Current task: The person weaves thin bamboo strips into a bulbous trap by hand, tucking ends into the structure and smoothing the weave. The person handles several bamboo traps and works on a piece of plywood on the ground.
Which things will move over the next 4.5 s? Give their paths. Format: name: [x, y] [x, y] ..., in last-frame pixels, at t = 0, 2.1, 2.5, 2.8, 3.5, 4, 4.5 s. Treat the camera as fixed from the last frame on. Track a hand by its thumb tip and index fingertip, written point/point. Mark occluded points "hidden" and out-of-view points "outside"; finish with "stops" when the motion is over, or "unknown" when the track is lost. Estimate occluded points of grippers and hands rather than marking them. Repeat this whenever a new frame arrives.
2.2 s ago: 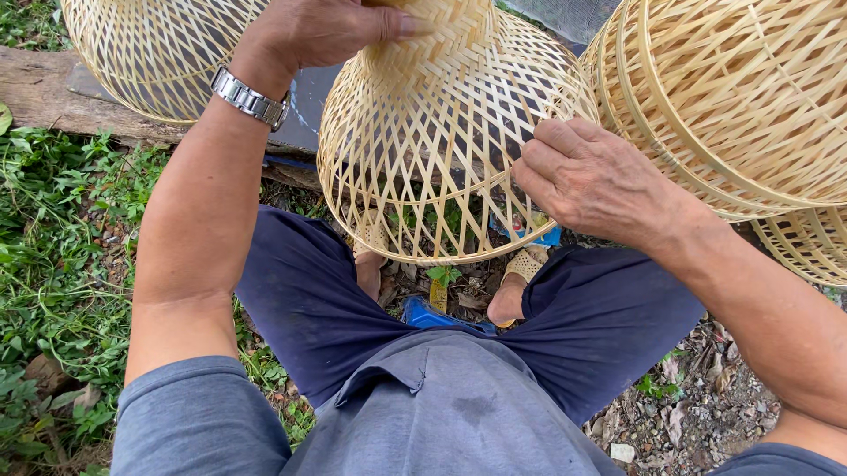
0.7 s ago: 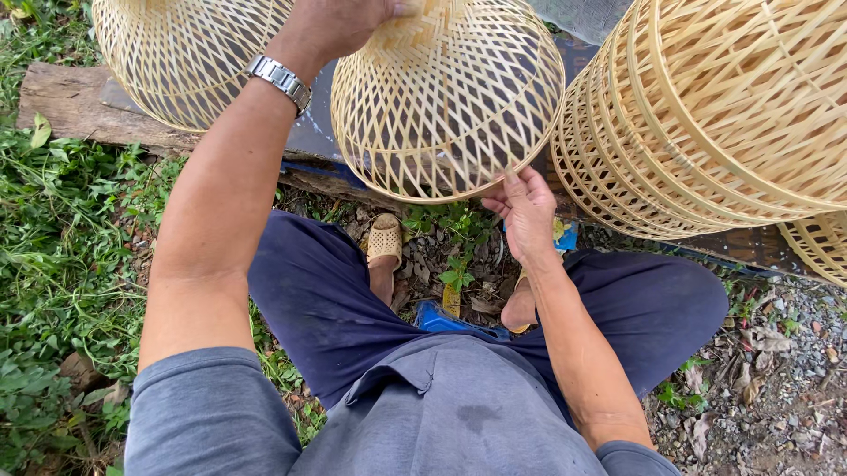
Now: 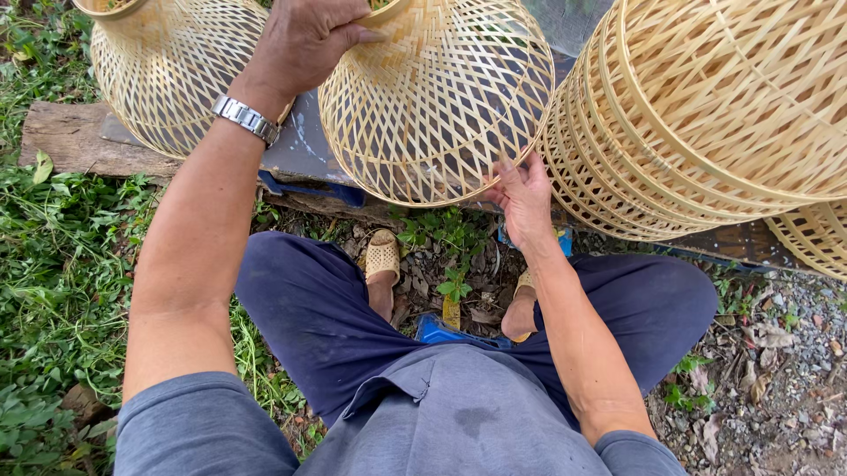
bell-shaped woven bamboo trap: [435, 86] hidden hidden hidden [250, 101] [307, 139] [288, 144]
right hand: [506, 161]/[511, 148] [506, 231]/[503, 230] [507, 232]/[505, 233] [509, 237]/[507, 236] outside outside outside

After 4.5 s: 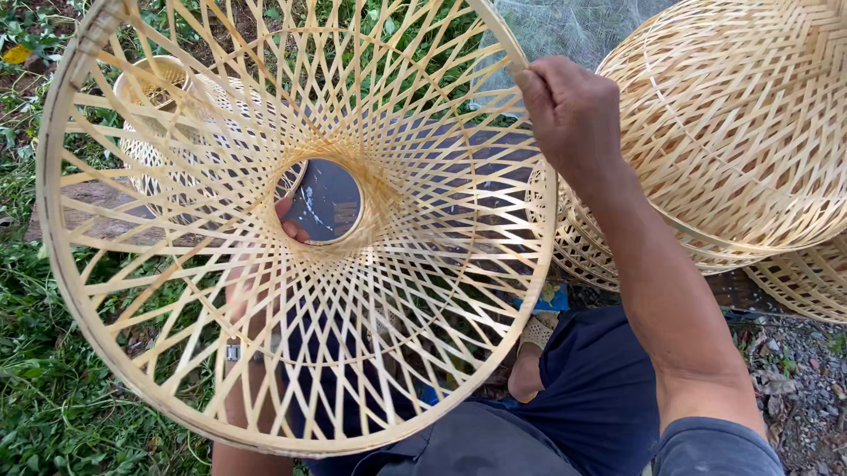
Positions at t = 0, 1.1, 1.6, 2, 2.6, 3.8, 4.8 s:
bell-shaped woven bamboo trap: [304, 205] [300, 200] [303, 201] [337, 199] [374, 175] [406, 197] [393, 153]
left hand: [241, 325]/[252, 314] [248, 259]/[262, 246] [259, 215]/[275, 202] [283, 182]/[305, 173] [309, 198]/[330, 187] [316, 173]/[333, 169] [292, 134]/[293, 144]
right hand: [520, 75]/[531, 80] [531, 76]/[510, 97] [521, 81]/[507, 95] [518, 79]/[522, 87] [526, 107]/[544, 117] [427, 31]/[424, 56] [481, 201]/[470, 192]

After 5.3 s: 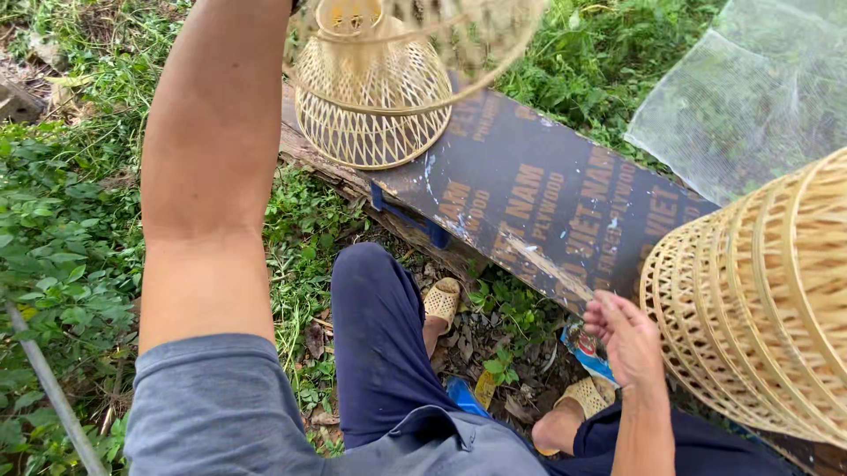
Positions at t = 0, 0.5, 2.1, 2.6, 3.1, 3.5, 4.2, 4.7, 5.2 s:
bell-shaped woven bamboo trap: [431, 74] [367, 32] [402, 91] stops
bell-shaped woven bamboo trap: hidden hidden hidden hidden [602, 167] [563, 185] [555, 184] [548, 175] [543, 179]
right hand: [609, 303]/[599, 294] [580, 305]/[575, 300] unknown

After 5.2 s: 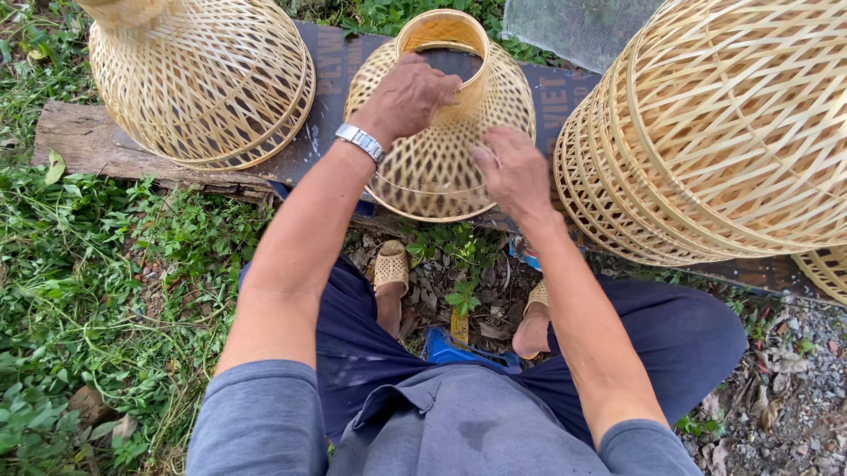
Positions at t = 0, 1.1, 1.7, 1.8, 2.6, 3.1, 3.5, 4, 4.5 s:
bell-shaped woven bamboo trap: [441, 122] [441, 124] [447, 129] [445, 133] [435, 126] [450, 103] [448, 100] [468, 128] [437, 133]
left hand: [443, 91]/[442, 91] [433, 96]/[438, 97] [451, 108]/[440, 109] [442, 106]/[433, 105] [461, 113]/[453, 81] [407, 48]/[393, 64] [381, 22]/[376, 24] [380, 33]/[385, 29] [383, 32]/[365, 3]
right hand: [473, 154]/[485, 145] [499, 173]/[508, 159] [449, 187]/[467, 170] [452, 188]/[465, 171] [506, 143]/[503, 132] [534, 177]/[538, 170] [531, 173]/[542, 147] [590, 189]/[586, 157] [514, 222]/[499, 210]

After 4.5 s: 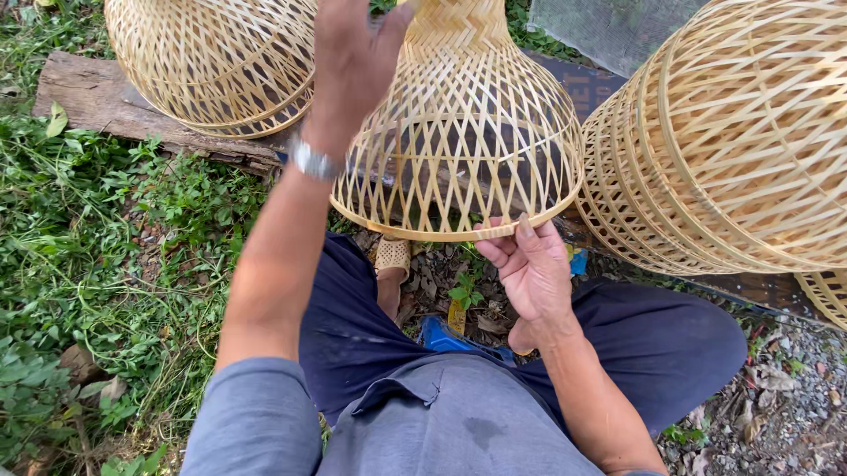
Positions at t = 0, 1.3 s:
bell-shaped woven bamboo trap: [457, 126] [432, 150]
left hand: [413, 14]/outside [406, 237]/[432, 192]
right hand: [526, 223]/[512, 210] [502, 215]/[478, 187]

